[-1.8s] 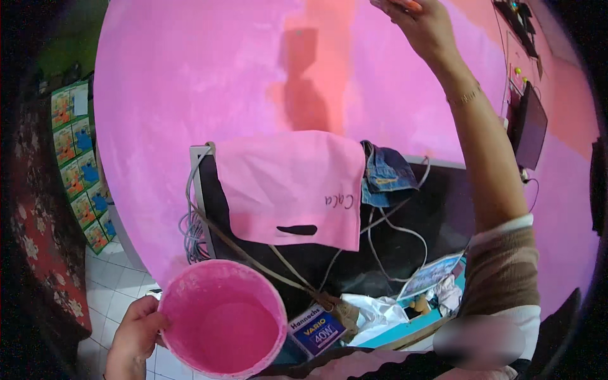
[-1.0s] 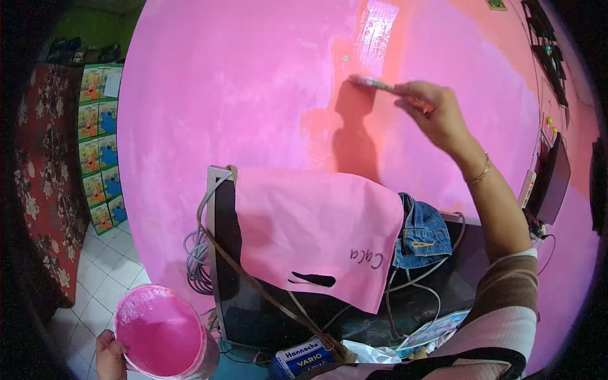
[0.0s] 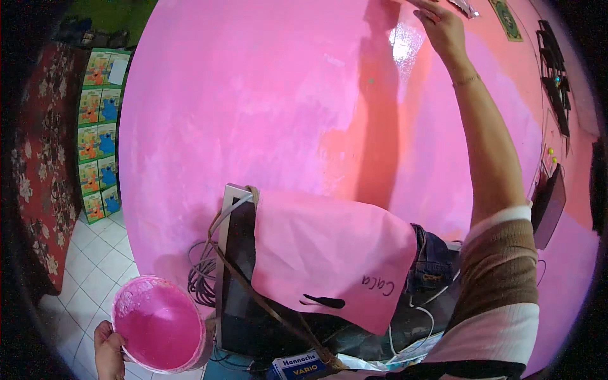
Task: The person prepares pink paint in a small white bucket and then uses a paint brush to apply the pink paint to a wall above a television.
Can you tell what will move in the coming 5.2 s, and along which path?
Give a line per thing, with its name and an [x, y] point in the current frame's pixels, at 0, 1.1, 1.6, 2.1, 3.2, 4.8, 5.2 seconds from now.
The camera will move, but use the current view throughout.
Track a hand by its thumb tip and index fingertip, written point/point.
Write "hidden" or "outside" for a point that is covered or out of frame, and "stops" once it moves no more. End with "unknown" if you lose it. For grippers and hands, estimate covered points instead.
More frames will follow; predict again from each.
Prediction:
small white bucket of pink paint: [161, 324] [167, 343] [171, 345] [169, 351] outside [148, 355] [145, 353]
paint brush with orange handle: [418, 4] [390, 16] [378, 57] [416, 87] [469, 36] hidden hidden
left hand: [119, 336]/[114, 336] [130, 355]/[121, 347] [133, 357]/[130, 350] [133, 368]/[121, 357] outside [122, 379]/[113, 371] [120, 378]/[113, 370]
right hand: [418, 13]/[416, 5] [398, 20]/[396, 11] [390, 77]/[387, 72] [438, 77]/[433, 72] [462, 36]/[458, 30] outside [382, 3]/outside

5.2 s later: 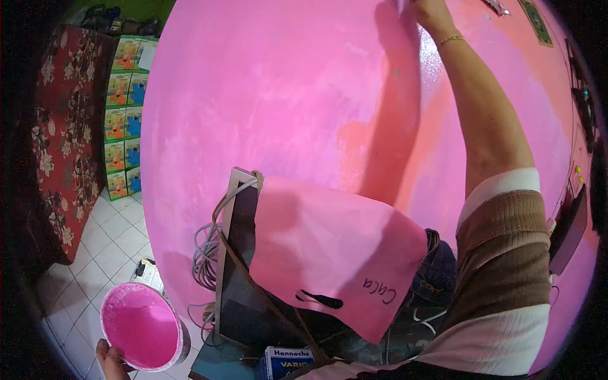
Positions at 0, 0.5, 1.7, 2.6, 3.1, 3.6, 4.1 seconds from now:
small white bucket of pink paint: [143, 327] [144, 327] [138, 344] [142, 338] [148, 331] stops
paint brush with orange handle: hidden [471, 14] [376, 147] [370, 165] [405, 169] [436, 173] hidden
left hand: [113, 346]/[109, 338] [116, 344]/[112, 338] [111, 362]/[104, 352] [116, 356]/[118, 355] [118, 350]/[122, 352] stops
right hand: outside [473, 25]/[475, 16] [390, 139]/[383, 135] [381, 171]/[379, 164] [469, 14]/[472, 17] [446, 188]/[442, 179] [503, 60]/[501, 53]

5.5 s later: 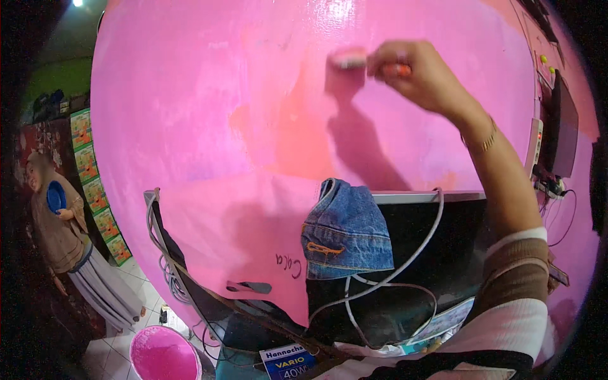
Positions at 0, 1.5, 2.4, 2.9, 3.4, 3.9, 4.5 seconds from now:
paint brush with orange handle: [366, 64] hidden hidden [315, 125] [327, 131] [339, 137] hidden
right hand: [384, 70]/[375, 66] outside outside [335, 130]/[321, 120] outside [362, 135]/[352, 128] outside

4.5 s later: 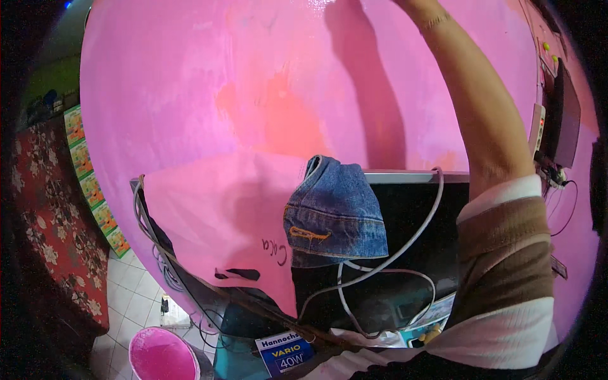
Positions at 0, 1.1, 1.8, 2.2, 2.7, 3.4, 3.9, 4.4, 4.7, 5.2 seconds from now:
paint brush with orange handle: hidden [324, 10] [249, 85] [213, 134] hidden hidden [180, 127] [173, 82] [172, 57] outside
left hand: outside outside outside outside outside outside/[163, 379] outside outside outside outside
right hand: outside [335, 19]/[321, 12] outside [229, 130]/[221, 126] outside outside [185, 119]/[181, 113] outside [184, 52]/[181, 49] outside

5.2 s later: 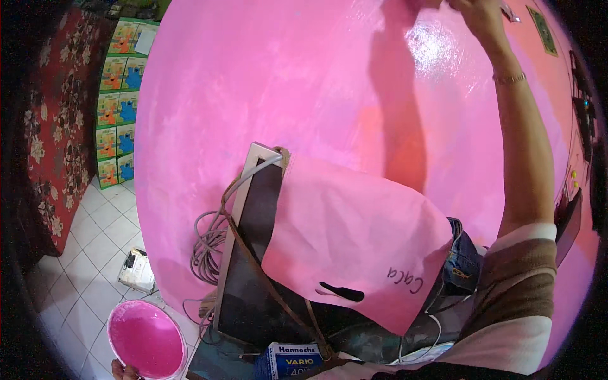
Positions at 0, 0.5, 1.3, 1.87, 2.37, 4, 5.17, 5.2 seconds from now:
small white bucket of pink paint: [147, 340] [139, 345] [118, 345] [117, 354] [133, 369] [235, 365] [233, 372] [233, 372]
paint brush with orange handle: [447, 3] [370, 121] [567, 272] [546, 317] [532, 319] [522, 345] [517, 323] [517, 323]
left hand: [131, 363]/[127, 357] [124, 367]/[120, 362] [92, 357]/[91, 354] [86, 362]/[86, 358] unknown
right hand: outside [391, 131]/[387, 119] [560, 317]/[567, 304] [537, 344]/[543, 337] [531, 333]/[530, 330] [527, 342]/[527, 340] [518, 345]/[520, 341] [518, 345]/[521, 340]

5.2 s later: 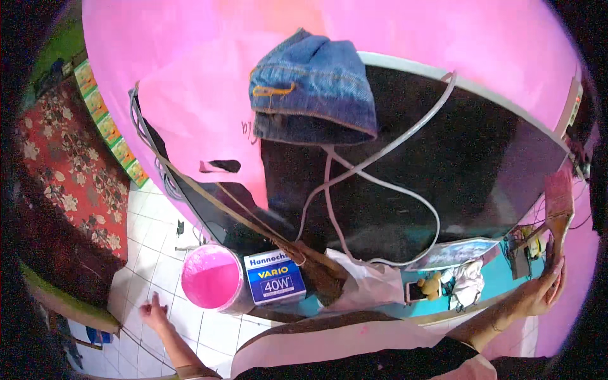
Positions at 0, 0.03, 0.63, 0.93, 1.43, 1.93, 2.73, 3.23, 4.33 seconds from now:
paint brush with orange handle: [558, 226] [558, 226] [562, 232] [560, 250] [552, 242] [546, 237] [550, 241] [545, 240] [552, 301]
pink bag marked Caca: [207, 116] [207, 116] [207, 116] [206, 138] [263, 60] [253, 193] [259, 183] [268, 136] hidden
piece of blue denim: [312, 90] [312, 90] [309, 90] [292, 56] [273, 172] [313, 151] [317, 147] [317, 147] hidden
left hand: [152, 294]/[147, 298] [147, 293]/[141, 296] [299, 86]/[277, 46] [298, 24]/[276, 18] [278, 192]/[259, 117] [291, 67]/[254, 51] [233, 131]/[216, 117] [349, 30]/[305, 29] unknown
right hand: [557, 265]/[561, 260] [558, 265]/[562, 259] [559, 272]/[563, 264] [558, 286]/[560, 279] [551, 278]/[554, 270] [549, 271]/[553, 261] [552, 275]/[554, 269] [547, 274]/[552, 265] [548, 333]/[552, 327]

